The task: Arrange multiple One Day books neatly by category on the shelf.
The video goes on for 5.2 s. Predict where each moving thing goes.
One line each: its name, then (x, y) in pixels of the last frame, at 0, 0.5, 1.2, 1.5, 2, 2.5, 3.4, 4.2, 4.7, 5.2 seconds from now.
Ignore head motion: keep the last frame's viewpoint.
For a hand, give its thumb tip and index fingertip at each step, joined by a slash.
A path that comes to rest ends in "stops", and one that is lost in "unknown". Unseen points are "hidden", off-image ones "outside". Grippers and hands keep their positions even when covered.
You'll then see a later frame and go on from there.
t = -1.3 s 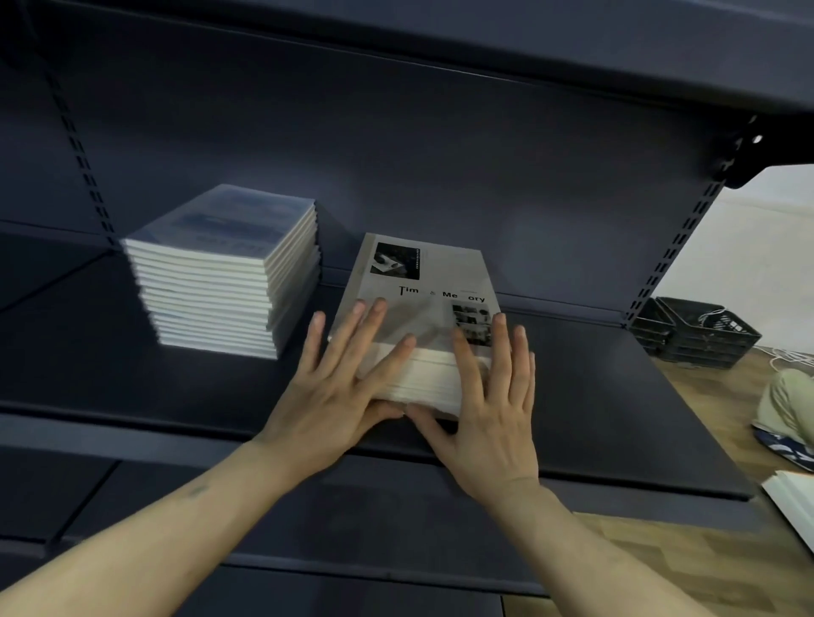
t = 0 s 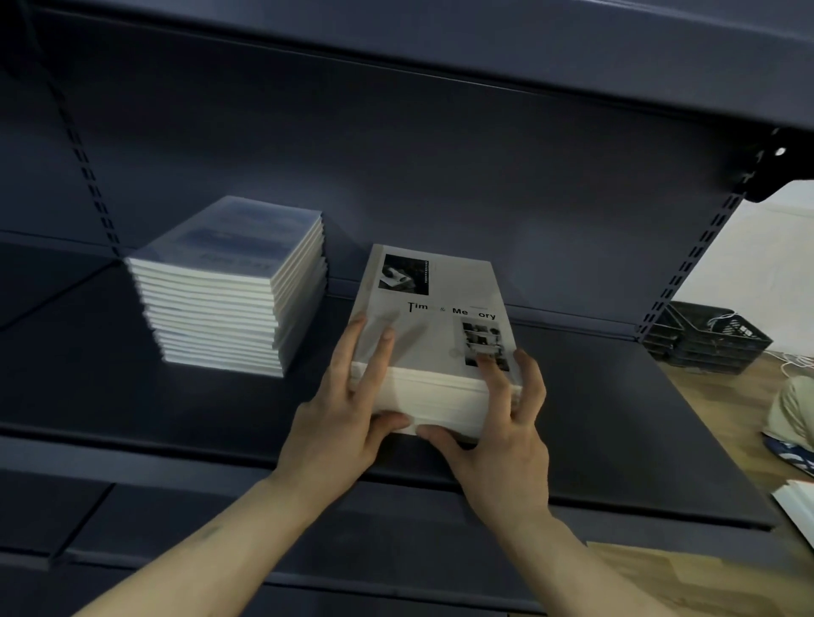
stack of blue One Day books: (230, 280) (230, 280) (230, 280) (230, 280) (230, 280) (230, 280) (207, 276) (221, 273) (229, 274) (229, 274)
left hand: (411, 418)/(385, 326) (411, 420)/(334, 319) (415, 422)/(346, 319) (416, 420)/(350, 320) (418, 417)/(355, 321) (416, 416)/(355, 318) (182, 340)/(101, 263) (174, 327)/(104, 260) (197, 346)/(124, 272) (218, 352)/(182, 276)
right hand: (416, 426)/(478, 360) (419, 430)/(524, 356) (417, 429)/(525, 353) (423, 426)/(517, 354) (442, 411)/(518, 355) (434, 418)/(518, 355) (198, 366)/(245, 289) (241, 347)/(294, 301) (242, 364)/(284, 304) (238, 366)/(243, 287)

